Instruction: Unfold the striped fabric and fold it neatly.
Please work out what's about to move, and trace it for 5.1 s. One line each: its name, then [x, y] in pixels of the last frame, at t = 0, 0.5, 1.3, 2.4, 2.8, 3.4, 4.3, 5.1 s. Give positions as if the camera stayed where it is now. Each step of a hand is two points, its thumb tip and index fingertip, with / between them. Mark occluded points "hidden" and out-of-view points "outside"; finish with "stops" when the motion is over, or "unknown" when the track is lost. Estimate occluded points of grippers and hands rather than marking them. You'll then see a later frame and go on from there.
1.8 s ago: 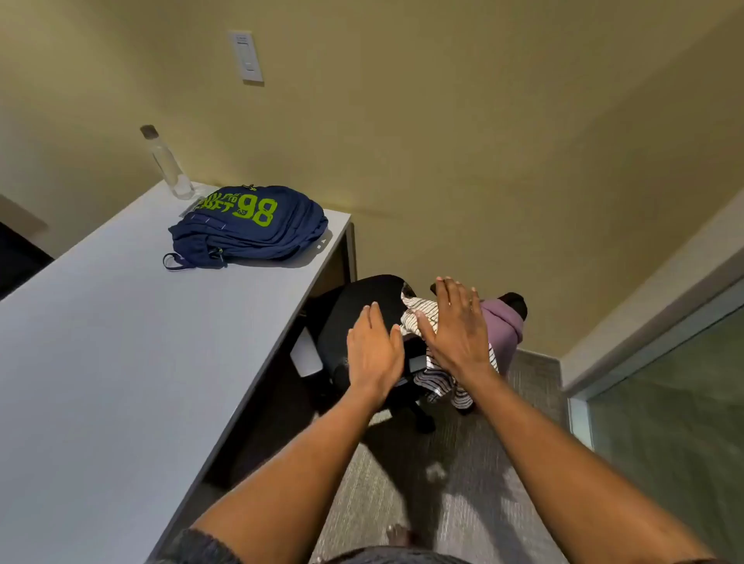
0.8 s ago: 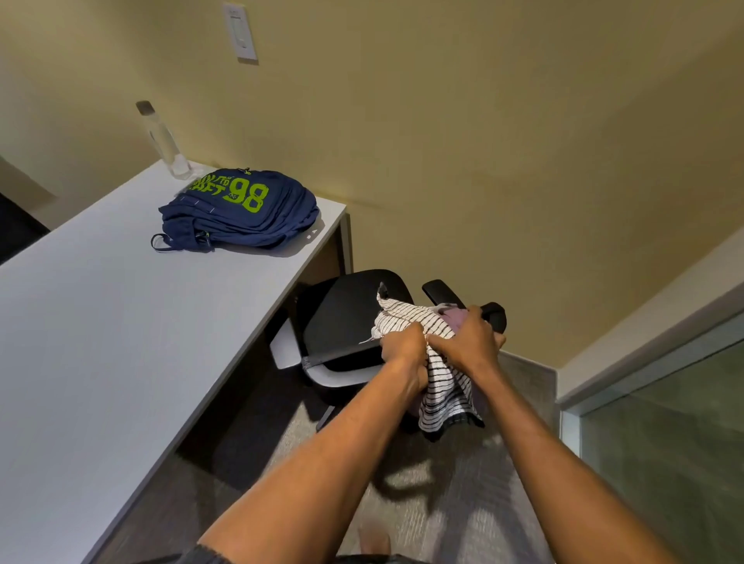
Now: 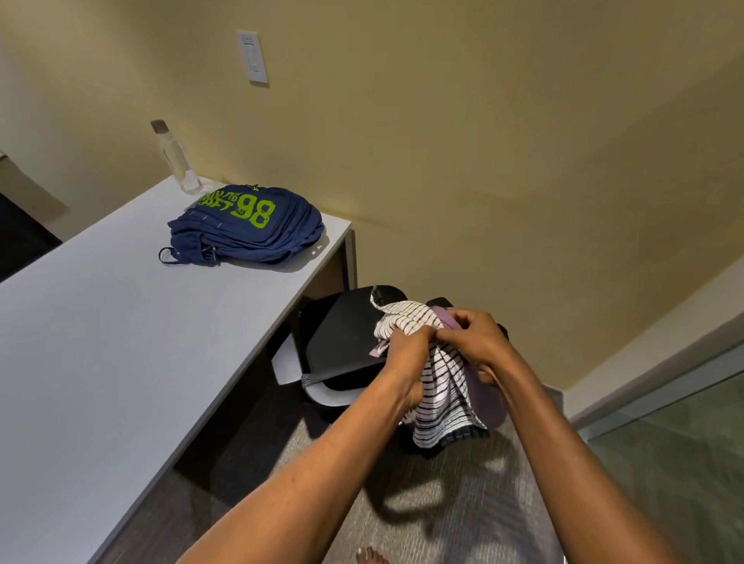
black and white striped cloth: [435, 370] [322, 304] [20, 258] [86, 348] [46, 376] [32, 392] [109, 362] [38, 324]
pink garment with grey and white patches: [479, 378] [369, 330] [12, 246] [70, 301] [54, 308] [102, 308] [157, 255] [38, 241]
left hand: [435, 336]/[438, 332] [306, 260]/[301, 246] outside [55, 346]/[53, 347] [13, 381]/[4, 388] outside [79, 344]/[91, 349] [26, 330]/[8, 322]
right hand: [434, 336]/[435, 321] [312, 264]/[314, 239] [13, 232]/[14, 213] [97, 321]/[109, 314] [65, 341]/[55, 316] [111, 350]/[101, 328] [147, 305]/[143, 289] outside

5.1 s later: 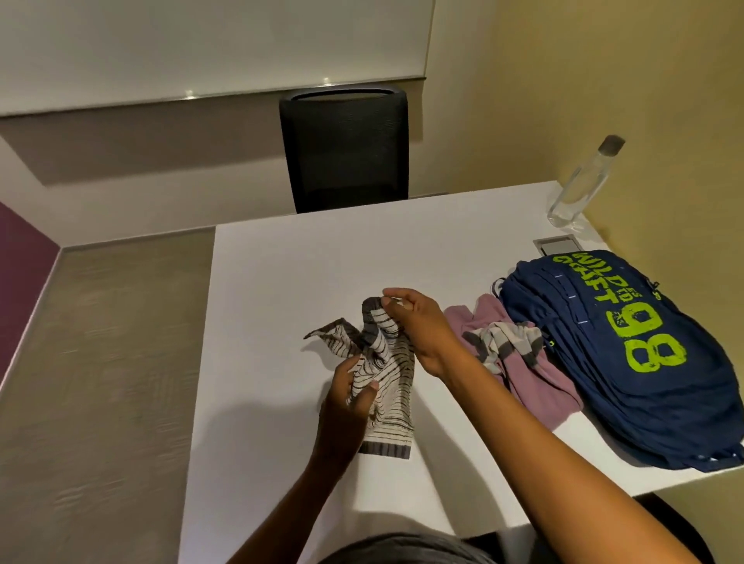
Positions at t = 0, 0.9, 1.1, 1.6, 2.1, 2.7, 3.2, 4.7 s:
black and white striped cloth: [378, 372] [364, 346] [356, 329] [352, 306] [317, 245] [310, 252] [328, 346] [340, 377]
left hand: [369, 380]/[361, 355] [348, 283]/[347, 278] [314, 301]/[317, 288] [230, 279]/[234, 271] [193, 186]/[188, 181] [187, 274]/[189, 265] [227, 402]/[234, 394] [327, 350]/[320, 328]
right hand: [382, 302]/[380, 293] [369, 260]/[361, 255] [402, 233]/[395, 226] [462, 202]/[460, 196] [443, 163]/[443, 161] [436, 243]/[436, 239] [448, 362]/[440, 361] [337, 354]/[342, 330]

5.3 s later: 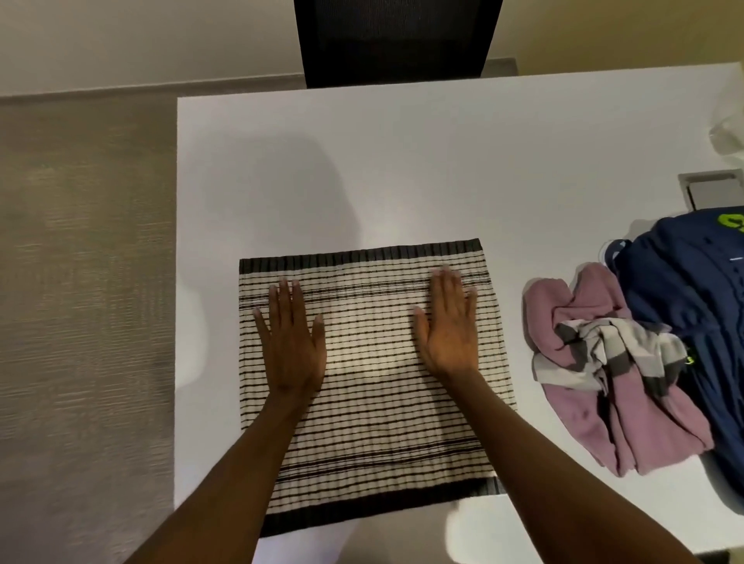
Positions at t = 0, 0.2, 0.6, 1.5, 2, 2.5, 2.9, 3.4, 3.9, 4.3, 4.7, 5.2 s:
black and white striped cloth: [372, 378] [371, 378] [371, 376] [378, 387] [373, 344] [378, 383] [382, 410] [379, 409] [387, 407] [387, 406] [388, 407] [391, 412]
left hand: [315, 318]/[290, 287] [336, 289]/[317, 257] [293, 284]/[269, 256] [245, 281]/[254, 275] [219, 238]/[233, 246] [234, 328]/[235, 322] [242, 425]/[246, 415] [235, 486]/[248, 468] [267, 503]/[272, 486] [275, 508]/[275, 488] [268, 503]/[271, 489] [269, 518]/[272, 507]
right hand: [420, 306]/[442, 273] [351, 297]/[359, 261] [411, 274]/[424, 241] [456, 259]/[457, 254] [490, 216]/[488, 220] [515, 318]/[512, 313] [536, 405]/[527, 396] [527, 469]/[512, 447] [527, 474]/[522, 440] [530, 464]/[522, 437] [526, 470]/[525, 439] [526, 483]/[526, 444]

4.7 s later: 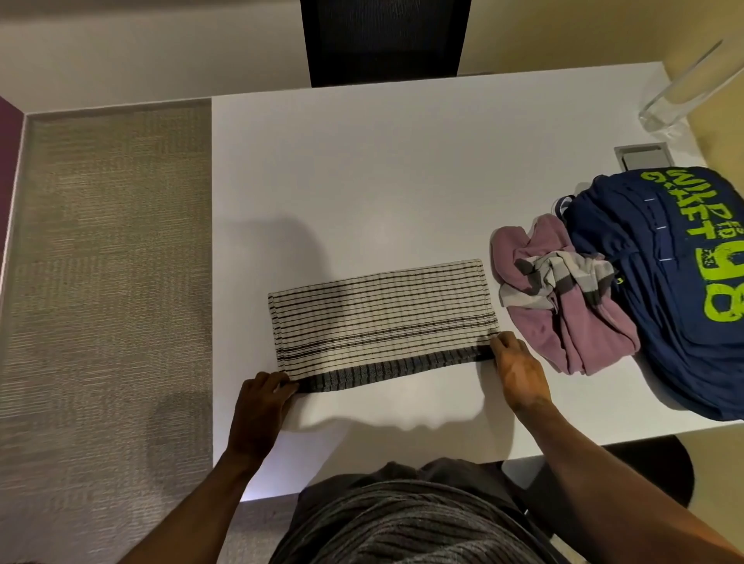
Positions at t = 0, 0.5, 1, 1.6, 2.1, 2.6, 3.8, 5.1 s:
black and white striped cloth: [384, 326] [386, 332] [389, 334] [388, 331] [377, 316] [371, 311] [371, 309] [373, 317]
left hand: [290, 395]/[291, 388] [290, 412]/[292, 400] [329, 369]/[331, 351] [340, 319]/[319, 294] [325, 294]/[305, 269] [286, 276]/[286, 264] [257, 318]/[263, 310] [360, 311]/[351, 286]
right hand: [496, 376]/[494, 351] [497, 388]/[496, 356] [451, 341]/[454, 322] [386, 308]/[390, 277] [437, 284]/[447, 257] [451, 268]/[448, 254] [491, 311]/[482, 301] [366, 318]/[371, 288]

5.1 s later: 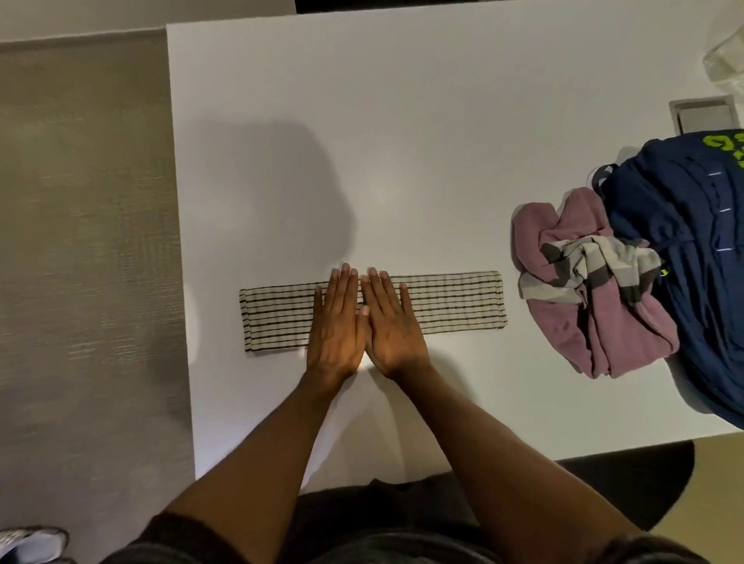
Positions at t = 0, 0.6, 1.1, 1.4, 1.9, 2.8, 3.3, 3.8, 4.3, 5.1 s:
black and white striped cloth: [373, 312] [374, 308] [373, 336] [369, 344] [359, 349] [371, 358] [381, 343] [380, 341] [371, 350] [377, 360]
left hand: [358, 306]/[347, 274] [296, 309]/[275, 278] [254, 337]/[255, 314] [258, 340]/[251, 337] [243, 345]/[241, 339] [366, 393]/[380, 370] [347, 377]/[344, 373] [343, 377]/[341, 358] [311, 371]/[334, 350] [327, 408]/[335, 400]
right hand: [365, 313]/[371, 277] [454, 310]/[480, 281] [466, 344]/[481, 310] [458, 358]/[471, 327] [367, 388]/[376, 348] [376, 356]/[373, 353] [438, 344]/[438, 333] [434, 344]/[448, 332] [418, 340]/[422, 323] [388, 414]/[379, 374]

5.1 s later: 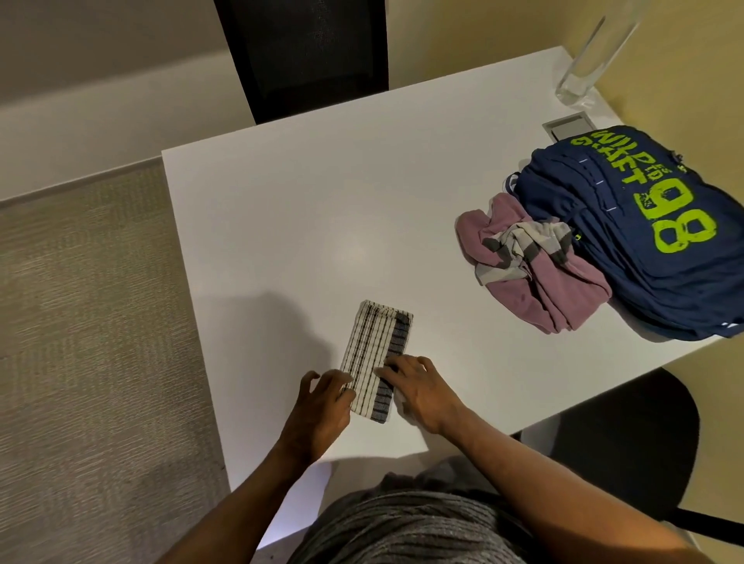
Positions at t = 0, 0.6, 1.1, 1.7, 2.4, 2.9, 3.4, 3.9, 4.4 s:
black and white striped cloth: [377, 359] [370, 368] [371, 357] [375, 358] [376, 353] [376, 349] [365, 342] [270, 278] [210, 236]
left hand: [344, 411]/[349, 401] [366, 419]/[361, 361] [357, 363]/[355, 347] [355, 341]/[348, 349] [372, 353]/[360, 322] [372, 367]/[368, 331] [367, 363]/[362, 327] [278, 302]/[268, 280] [216, 254]/[205, 230]
right hand: [398, 406]/[381, 371] [392, 393]/[381, 374] [385, 357]/[382, 355] [397, 361]/[408, 348] [375, 373]/[383, 340] [378, 366]/[381, 332] [405, 383]/[414, 346] [409, 399]/[411, 353] [409, 414]/[411, 352]

